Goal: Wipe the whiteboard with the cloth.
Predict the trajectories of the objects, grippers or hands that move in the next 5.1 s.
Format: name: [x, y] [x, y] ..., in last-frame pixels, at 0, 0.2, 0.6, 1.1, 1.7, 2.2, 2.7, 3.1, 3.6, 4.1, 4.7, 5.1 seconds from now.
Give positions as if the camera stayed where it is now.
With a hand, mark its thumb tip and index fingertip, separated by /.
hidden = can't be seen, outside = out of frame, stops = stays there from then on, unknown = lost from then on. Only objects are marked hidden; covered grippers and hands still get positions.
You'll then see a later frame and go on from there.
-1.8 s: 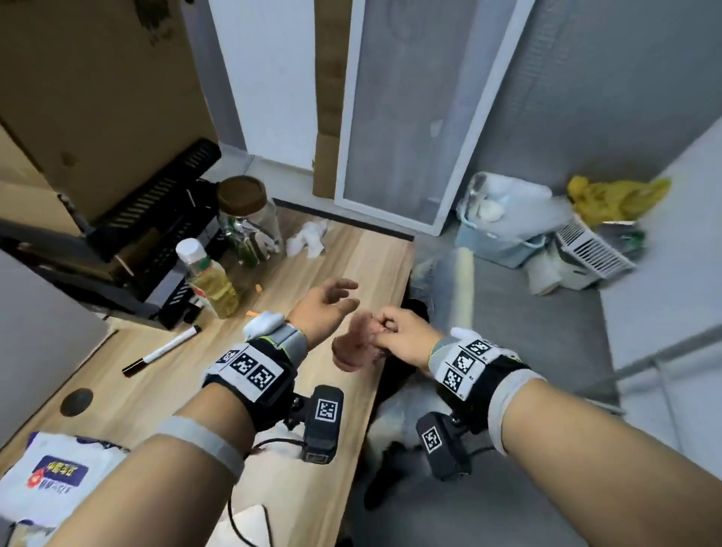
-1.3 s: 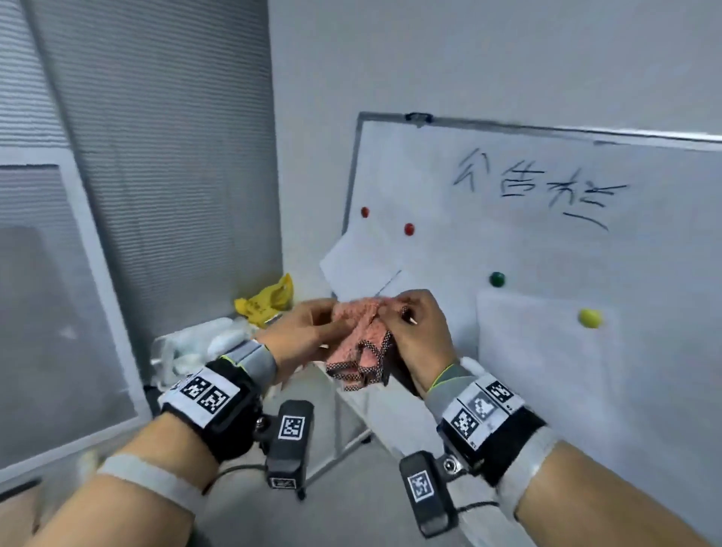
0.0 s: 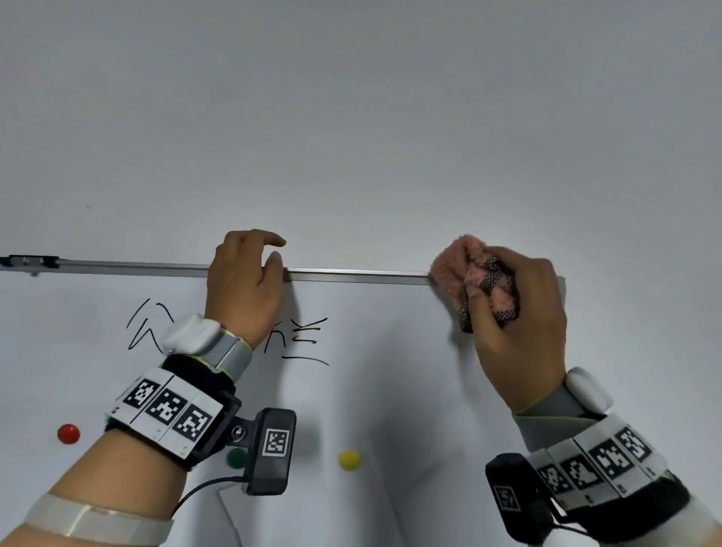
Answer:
pink cloth with dark trim: [472, 280] [481, 238] [492, 259] [435, 260] [413, 256] [319, 250] [243, 251] [208, 250] [185, 253] [106, 257] [8, 287] [31, 458]
left hand: [271, 258]/[283, 244] [316, 234]/[321, 239] [365, 236]/[369, 254] [352, 231]/[356, 252] [226, 211]/[234, 252] [153, 240]/[173, 255] [122, 235]/[141, 247] [113, 230]/[131, 239] [69, 229]/[82, 235] outside outside outside
right hand: [480, 291]/[491, 252] [489, 236]/[499, 211] [506, 240]/[492, 241] [441, 252]/[424, 251] [424, 260]/[403, 251] [316, 250]/[312, 246] [246, 254]/[233, 245] [212, 255]/[200, 247] [189, 247]/[186, 252] [113, 260]/[100, 246] [22, 298]/[10, 263] [36, 481]/[24, 472]

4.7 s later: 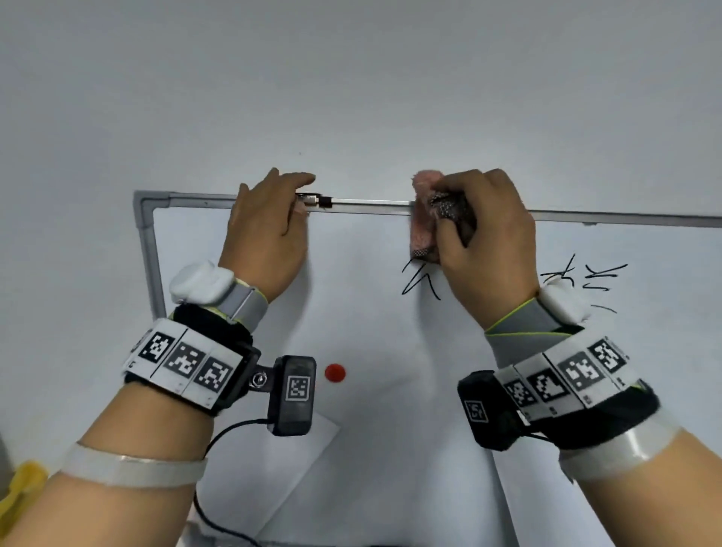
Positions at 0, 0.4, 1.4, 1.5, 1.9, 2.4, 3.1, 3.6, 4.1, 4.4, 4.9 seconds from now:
pink cloth with dark trim: [435, 214] [380, 364] [451, 336] [533, 339] [559, 341] [628, 310] [718, 299] [702, 399] [667, 437] [714, 307] outside
left hand: [291, 205]/[310, 181] [349, 217]/[359, 201] [361, 224]/[370, 200] [367, 220]/[372, 202] [449, 210]/[438, 211] [596, 202]/[577, 189] [694, 206]/[655, 195] [688, 219]/[666, 212] [691, 236]/[667, 210] [707, 244]/[682, 213] outside/[704, 213]
right hand: [452, 224]/[440, 193] [393, 382]/[376, 375] [463, 381]/[446, 340] [528, 384]/[527, 339] [560, 390]/[561, 342] [652, 348]/[627, 320] outside/[721, 307] outside/[703, 407] [718, 479]/[675, 448] outside/[718, 327] outside

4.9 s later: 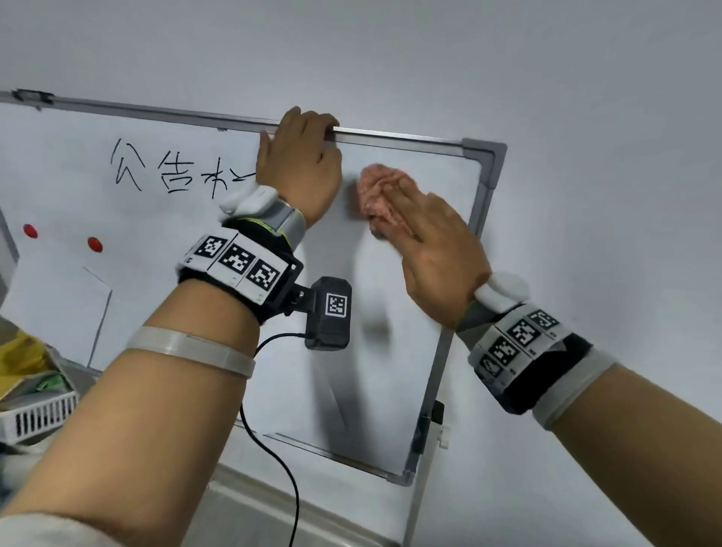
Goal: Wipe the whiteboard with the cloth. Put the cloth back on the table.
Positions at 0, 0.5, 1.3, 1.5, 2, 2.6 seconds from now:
pink cloth with dark trim: [384, 194] [363, 345] [341, 277] [352, 192] [345, 381] outside
left hand: [323, 148]/[333, 127] [321, 157]/[330, 126] [315, 163]/[319, 122] [284, 160]/[294, 122] [276, 337]/[283, 333] outside
right hand: [410, 245]/[382, 214] [387, 360]/[371, 356] [369, 307]/[343, 293] [373, 246]/[351, 222] [356, 370]/[327, 364] outside

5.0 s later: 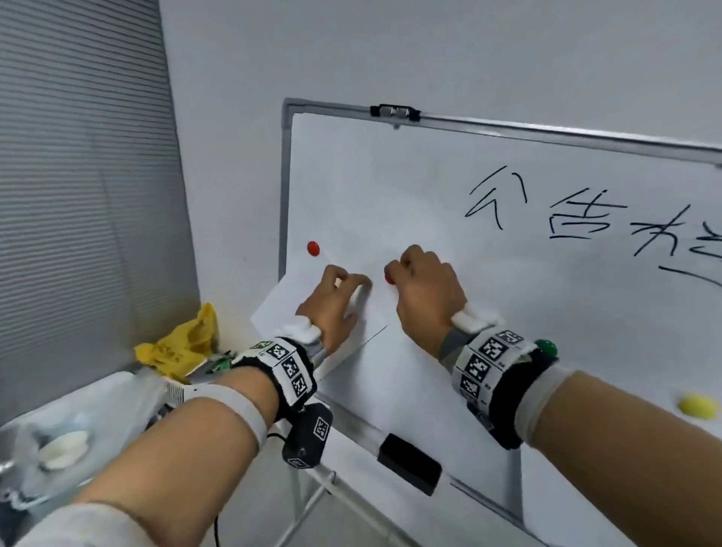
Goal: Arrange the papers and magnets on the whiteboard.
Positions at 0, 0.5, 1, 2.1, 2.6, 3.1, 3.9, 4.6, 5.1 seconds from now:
red round magnet: [390, 274] [377, 323] [366, 367] [404, 281] [377, 279] [377, 274] [395, 279] stops
white paper sheet: [311, 314] [308, 306] [312, 309] [341, 325] [341, 325] [339, 327] [358, 324] stops
green round magnet: [546, 348] [546, 348] [546, 348] [546, 348] [546, 348] [546, 348] [538, 345] [543, 325] [541, 346]
left hand: [353, 315]/[367, 286] [351, 314]/[354, 297] [346, 301]/[353, 286] [361, 263]/[360, 265] [372, 263]/[366, 263] [369, 268]/[365, 259] [549, 359]/[546, 343] [551, 328]/[548, 325] [548, 349]/[546, 346]
right hand: [411, 311]/[396, 287] [400, 279]/[389, 271] [356, 369]/[369, 352] [396, 281]/[408, 269] [374, 284]/[379, 281] [379, 283]/[389, 272] [575, 392]/[574, 363] [579, 359]/[581, 359] [579, 353]/[581, 353]

